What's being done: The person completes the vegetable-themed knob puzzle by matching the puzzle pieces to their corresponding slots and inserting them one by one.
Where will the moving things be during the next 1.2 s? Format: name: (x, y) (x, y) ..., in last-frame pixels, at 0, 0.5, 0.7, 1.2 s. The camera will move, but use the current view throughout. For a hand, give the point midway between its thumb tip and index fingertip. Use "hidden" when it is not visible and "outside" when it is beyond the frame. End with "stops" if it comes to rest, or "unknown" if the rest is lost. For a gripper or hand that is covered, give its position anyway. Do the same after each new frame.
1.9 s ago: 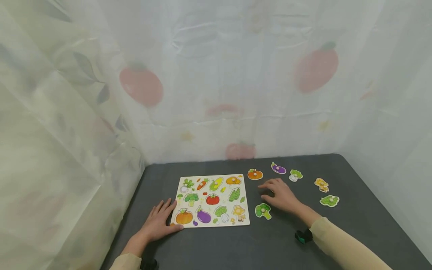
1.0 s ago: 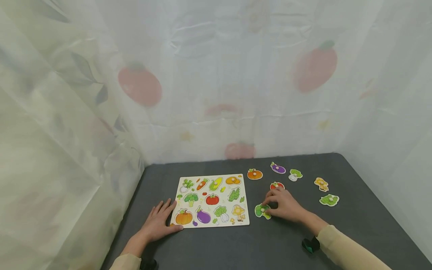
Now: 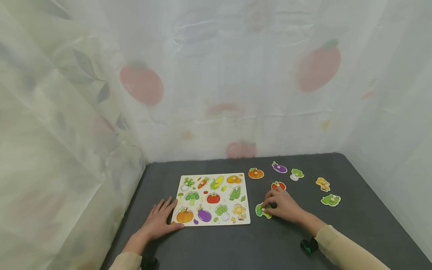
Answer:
green broccoli puzzle piece: (263, 210) (263, 210) (257, 201) (224, 196)
right hand: (259, 212) (258, 210) (252, 203) (221, 197)

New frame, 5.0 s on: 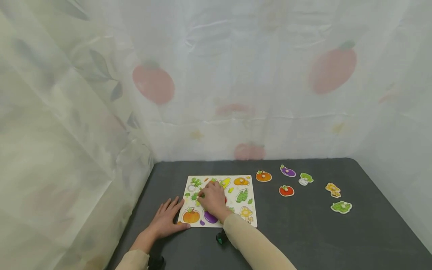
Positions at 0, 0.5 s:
right hand: (193, 198) (216, 180)

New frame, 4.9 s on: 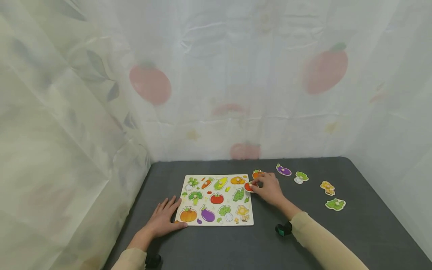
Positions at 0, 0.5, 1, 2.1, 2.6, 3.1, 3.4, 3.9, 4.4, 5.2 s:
red tomato puzzle piece: (251, 187) (230, 192) (220, 197) (217, 198) stops
right hand: (247, 188) (225, 193) (215, 198) (211, 199) (211, 199) (211, 199) (212, 199) (236, 185) (282, 189) (332, 203)

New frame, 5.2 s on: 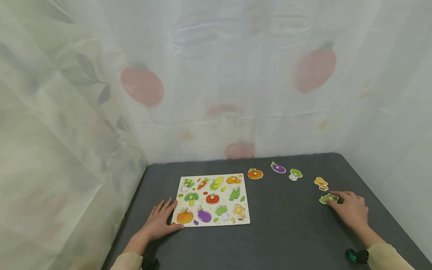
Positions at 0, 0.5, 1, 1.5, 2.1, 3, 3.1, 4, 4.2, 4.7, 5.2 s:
green pea pod puzzle piece: (329, 199) (330, 199) (330, 200) (330, 199) (329, 200) (298, 190) (290, 188) (239, 193) (236, 194) stops
right hand: (326, 198) (329, 199) (330, 201) (331, 200) (330, 201) (296, 191) (288, 189) (235, 192) (233, 193) stops

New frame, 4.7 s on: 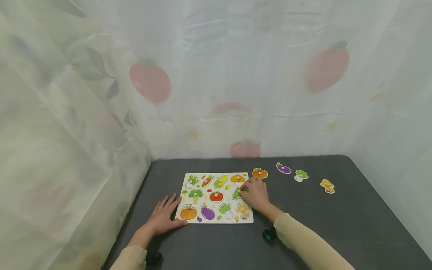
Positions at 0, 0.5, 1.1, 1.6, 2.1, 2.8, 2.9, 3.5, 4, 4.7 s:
right hand: (235, 193) (235, 193) (235, 193) (240, 189) (256, 177) stops

